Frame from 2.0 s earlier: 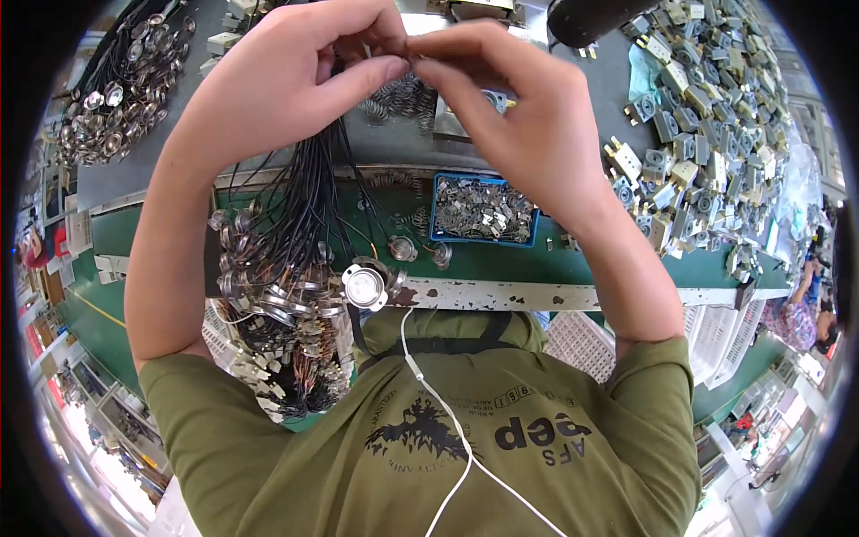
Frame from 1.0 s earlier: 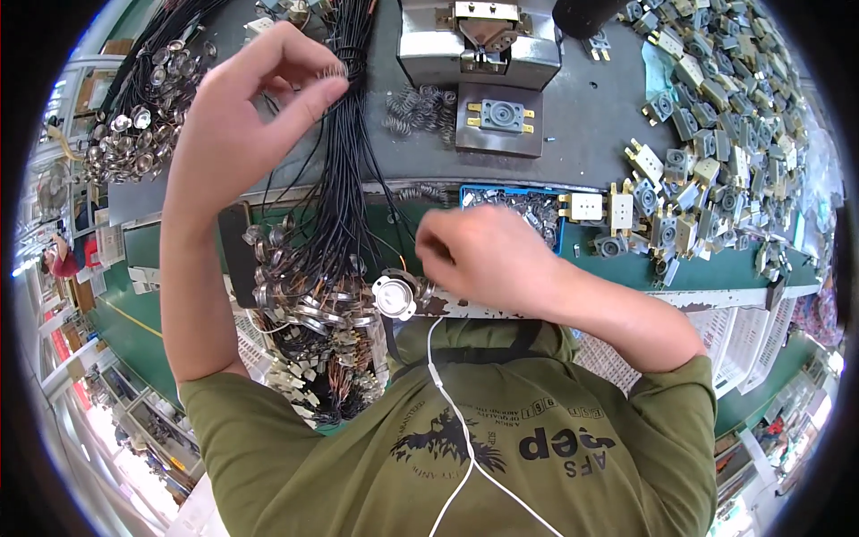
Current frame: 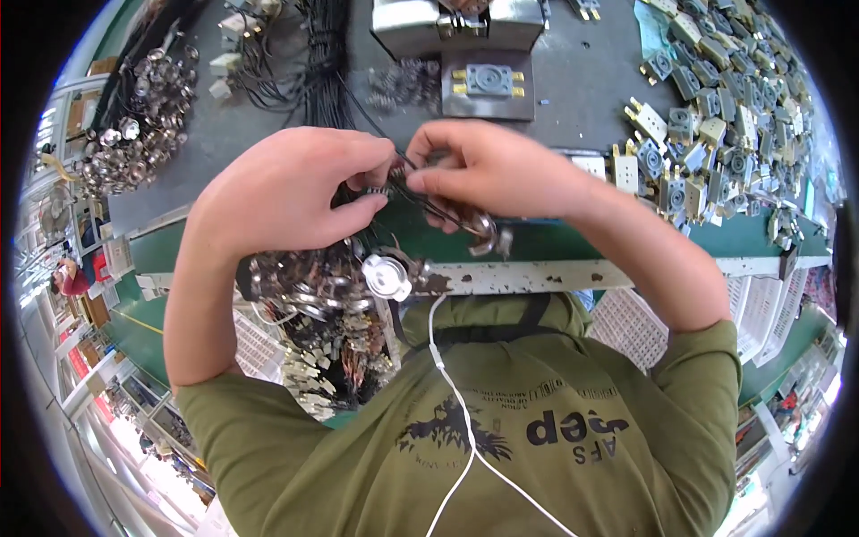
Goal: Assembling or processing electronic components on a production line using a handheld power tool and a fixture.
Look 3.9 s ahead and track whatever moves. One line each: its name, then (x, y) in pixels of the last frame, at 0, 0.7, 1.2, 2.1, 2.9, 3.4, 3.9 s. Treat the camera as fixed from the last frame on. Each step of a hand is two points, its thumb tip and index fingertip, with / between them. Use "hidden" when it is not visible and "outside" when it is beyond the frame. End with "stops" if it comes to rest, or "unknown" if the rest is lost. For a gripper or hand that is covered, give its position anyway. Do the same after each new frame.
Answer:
metal disc sensor with black lead: (478, 228) hidden hidden hidden (528, 114) (541, 87) (524, 122)
small coil spring: (380, 192) (416, 142) (445, 107) hidden hidden hidden hidden
left hand: (376, 197)/(362, 177) (365, 209)/(364, 189) (423, 109)/(422, 93) (473, 89)/(484, 73) (419, 112)/(418, 97) (426, 107)/(425, 93) (424, 125)/(435, 109)
right hand: (409, 184)/(414, 182) (474, 164)/(450, 138) (508, 129)/(511, 113) (504, 173)/(495, 139) (531, 108)/(495, 78) (534, 110)/(522, 73) (518, 130)/(504, 121)

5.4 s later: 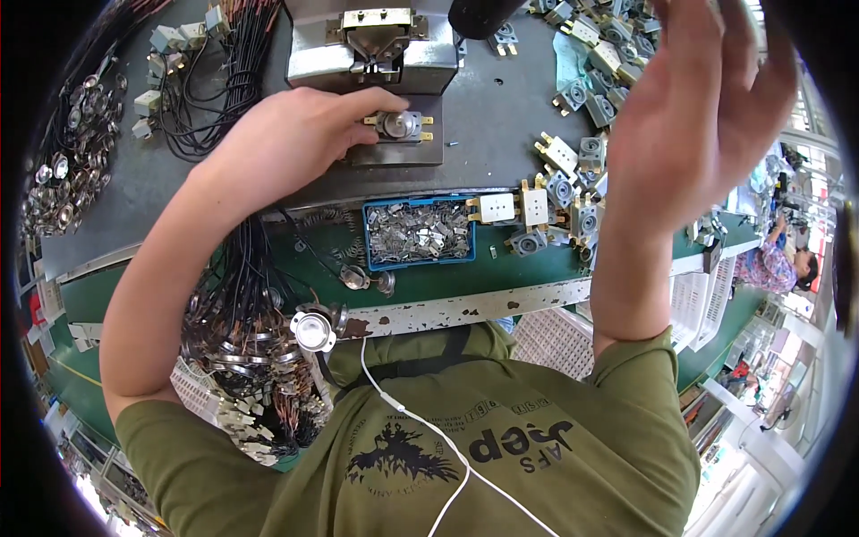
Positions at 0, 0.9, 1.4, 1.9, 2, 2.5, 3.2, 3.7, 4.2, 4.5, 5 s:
black electric screwdriver: (483, 16) outside outside outside outside (609, 15) (587, 22) (586, 31) (592, 77) (564, 71) (636, 9)
left hand: (358, 138)/(388, 107) (385, 142)/(406, 107) (390, 139)/(405, 108) (389, 143)/(411, 109) (390, 144)/(409, 111) (389, 139)/(401, 105) (389, 137)/(404, 105) (388, 137)/(403, 107) (388, 149)/(408, 113) (412, 225)/(416, 219) (425, 243)/(430, 233)

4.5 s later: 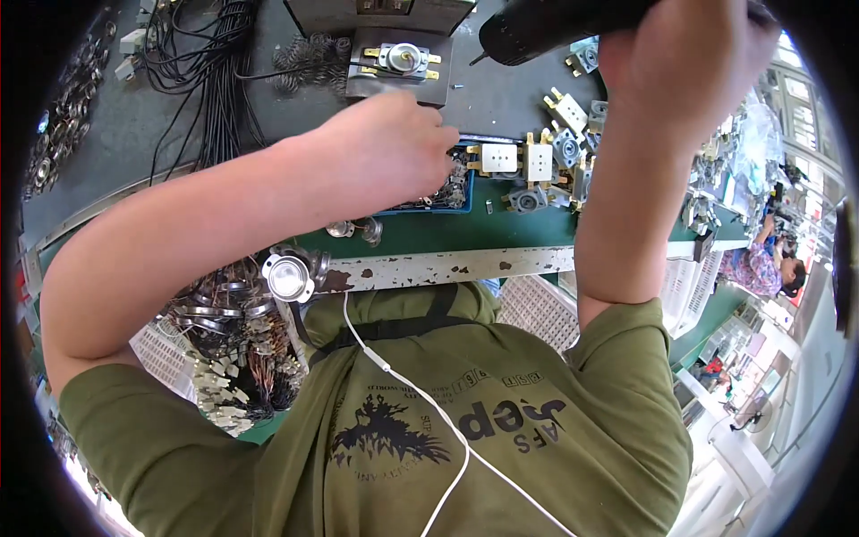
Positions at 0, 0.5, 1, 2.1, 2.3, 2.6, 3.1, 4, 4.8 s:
black electric screwdriver: (591, 19) hidden hidden outside outside outside outside hidden hidden
grey thermostat housing with brass terminals: (403, 62) (403, 62) (403, 62) (403, 62) (403, 62) (403, 62) (403, 62) (397, 94) hidden
metal disc sensor with black lead: (403, 56) (403, 56) (403, 56) (403, 56) (403, 56) (403, 56) (403, 56) (390, 91) hidden
left hand: (402, 174)/(407, 168) (416, 194)/(422, 183) (406, 197)/(421, 186) (366, 78)/(363, 67) (365, 81)/(363, 71) (370, 82)/(365, 65) (374, 79)/(359, 51) (355, 100)/(379, 62) (265, 77)/(266, 48)

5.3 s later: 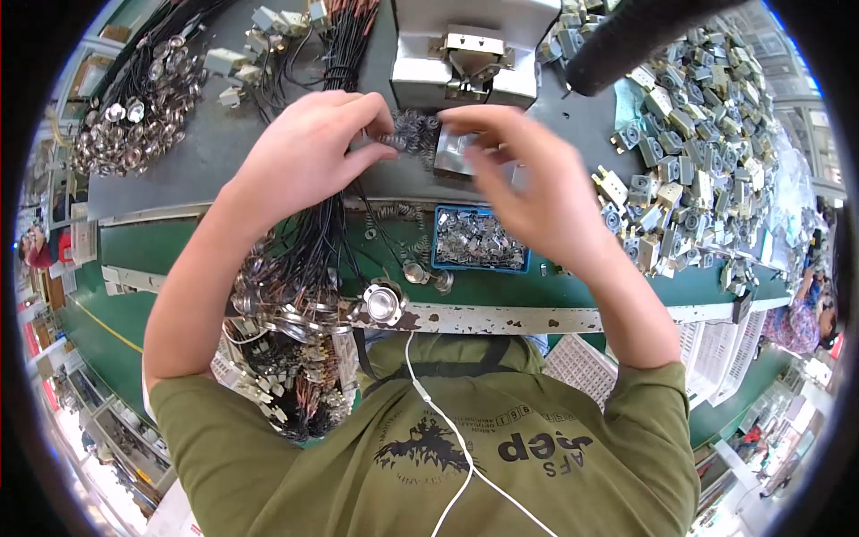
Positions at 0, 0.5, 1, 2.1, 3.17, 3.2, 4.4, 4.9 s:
grey thermostat housing with brass terminals: (628, 137) (628, 137) (628, 137) (628, 137) (628, 137) (628, 137) (617, 131) (463, 135)
small coil spring: (393, 141) (409, 124) (409, 110) (409, 103) (403, 111) (403, 108) (386, 119) (349, 73)
left hand: (384, 154)/(371, 132) (393, 136)/(388, 121) (403, 119)/(396, 103) (399, 117)/(392, 97) (399, 121)/(390, 99) (397, 119)/(387, 98) (372, 129)/(375, 105) (331, 94)/(345, 70)
right hand: (473, 156)/(449, 118) (422, 140)/(420, 117) (426, 140)/(421, 120) (423, 128)/(415, 100) (443, 109)/(423, 115) (442, 110)/(421, 110) (633, 142)/(625, 115) (479, 158)/(474, 134)

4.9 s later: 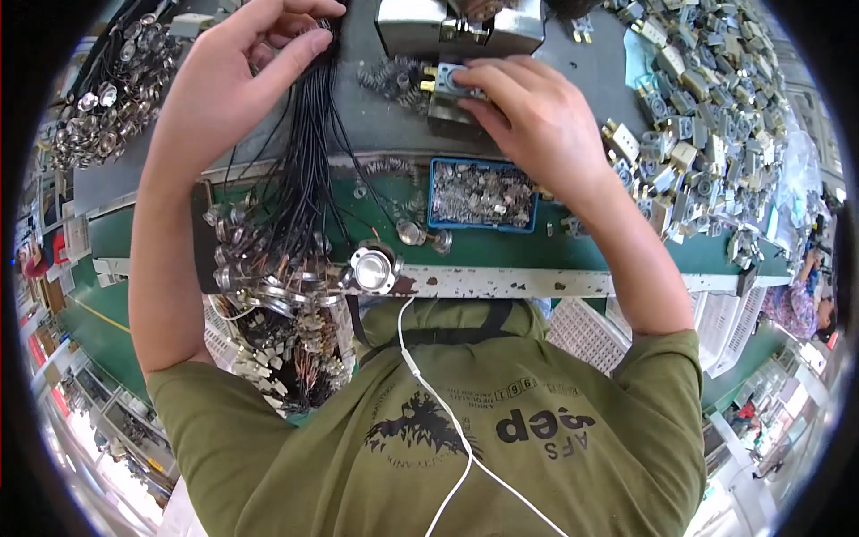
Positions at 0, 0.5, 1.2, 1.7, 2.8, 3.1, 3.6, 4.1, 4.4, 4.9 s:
grey thermostat housing with brass terminals: (456, 82) (472, 90) (476, 84) stops
metal disc sensor with black lead: (411, 232) (411, 232) hidden hidden (544, 156) (535, 131) (508, 96) (449, 175) (453, 84) (486, 94)
small coil spring: (326, 23) (343, 149) (331, 186) (424, 70) hidden hidden hidden hidden hidden hidden
left hand: (307, 45)/(322, 20) (339, 156)/(347, 141) (323, 196)/(332, 181) (404, 76)/(413, 52) (465, 116)/(468, 88) (443, 131)/(450, 112) (420, 102)/(414, 90) (401, 160)/(410, 142) (399, 141)/(404, 121) (386, 94)/(412, 82)
right hand: (475, 107)/(468, 81) (490, 106)/(481, 81) (392, 232)/(399, 218) (509, 157)/(503, 131) (510, 181)/(506, 133) (516, 152)/(502, 120) (518, 92)/(482, 74) (454, 168)/(444, 165) (471, 84)/(461, 84) (484, 82)/(468, 84)

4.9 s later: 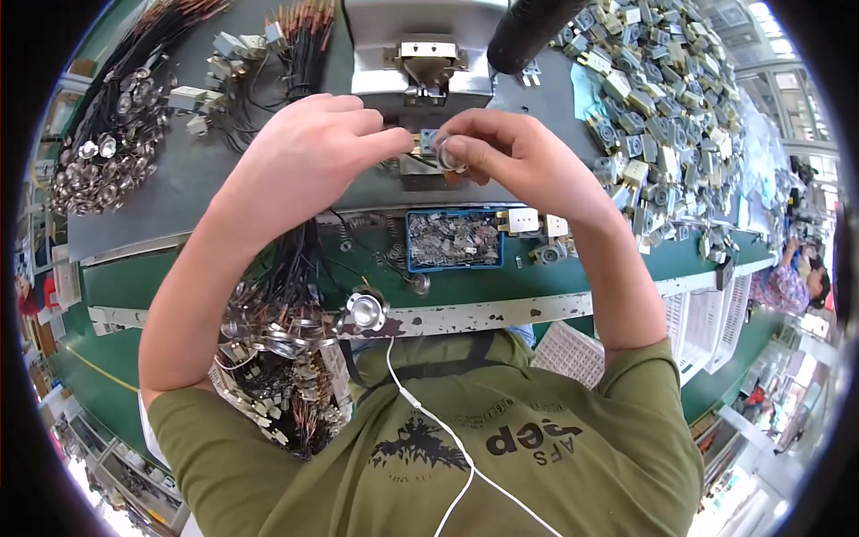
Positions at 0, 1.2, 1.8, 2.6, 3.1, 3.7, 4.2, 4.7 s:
black electric screwdriver: (534, 30) (534, 30) (574, 17) outside outside (590, 35) (589, 42) (572, 51)
metal disc sensor with black lead: (452, 154) (440, 144) stops
left hand: (368, 159)/(390, 147) (424, 157)/(442, 129) (428, 159)/(433, 131) (430, 163)/(437, 134) stops

